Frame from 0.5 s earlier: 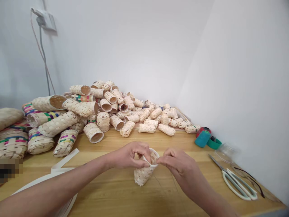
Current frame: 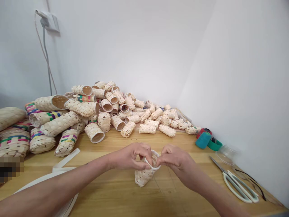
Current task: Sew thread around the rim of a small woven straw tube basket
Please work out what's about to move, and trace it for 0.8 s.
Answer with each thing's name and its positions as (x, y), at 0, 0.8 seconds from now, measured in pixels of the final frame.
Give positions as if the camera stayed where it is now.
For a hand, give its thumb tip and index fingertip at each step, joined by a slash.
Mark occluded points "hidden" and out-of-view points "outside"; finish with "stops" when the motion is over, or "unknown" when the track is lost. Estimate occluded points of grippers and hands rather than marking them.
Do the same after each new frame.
right hand: (163, 159)/(157, 167) (159, 158)/(152, 158)

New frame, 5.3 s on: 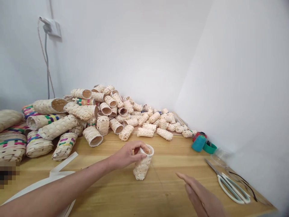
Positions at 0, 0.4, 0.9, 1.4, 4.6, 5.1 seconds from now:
needle with thin thread: hidden (158, 157) (153, 159) (151, 161) hidden hidden
left hand: (147, 156)/(147, 154) (148, 158)/(147, 161) (149, 160)/(148, 161) (149, 160)/(150, 162) (144, 147)/(141, 150) (144, 148)/(142, 149)

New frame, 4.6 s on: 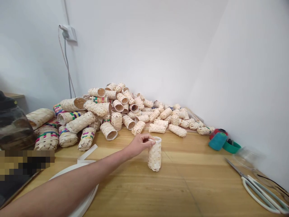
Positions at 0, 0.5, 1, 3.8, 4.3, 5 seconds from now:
small woven straw tube basket: (155, 154) (154, 155) (153, 151) (149, 142) (151, 143) (156, 151)
left hand: (157, 143)/(154, 145) (157, 143)/(155, 144) (156, 141)/(156, 143) (149, 135)/(150, 136) (151, 136)/(151, 138) (159, 147)/(158, 150)

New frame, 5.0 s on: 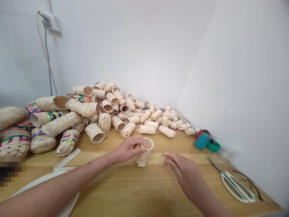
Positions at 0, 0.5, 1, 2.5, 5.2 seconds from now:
small woven straw tube basket: (144, 154) (145, 157) (145, 161) (144, 164) (142, 149)
needle with thin thread: (160, 158) (155, 146) (156, 149) (154, 157) (146, 168)
left hand: (148, 149)/(146, 152) (148, 151)/(150, 152) (149, 152)/(154, 152) (152, 157)/(153, 161) (143, 140)/(142, 145)
right hand: (169, 160)/(162, 157) (158, 144)/(156, 147) (161, 147)/(156, 150) (154, 151)/(154, 160) (145, 168)/(145, 172)

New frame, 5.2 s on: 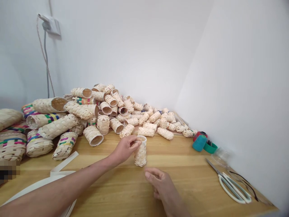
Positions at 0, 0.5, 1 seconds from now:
needle with thin thread: (145, 171) (171, 167) (217, 160)

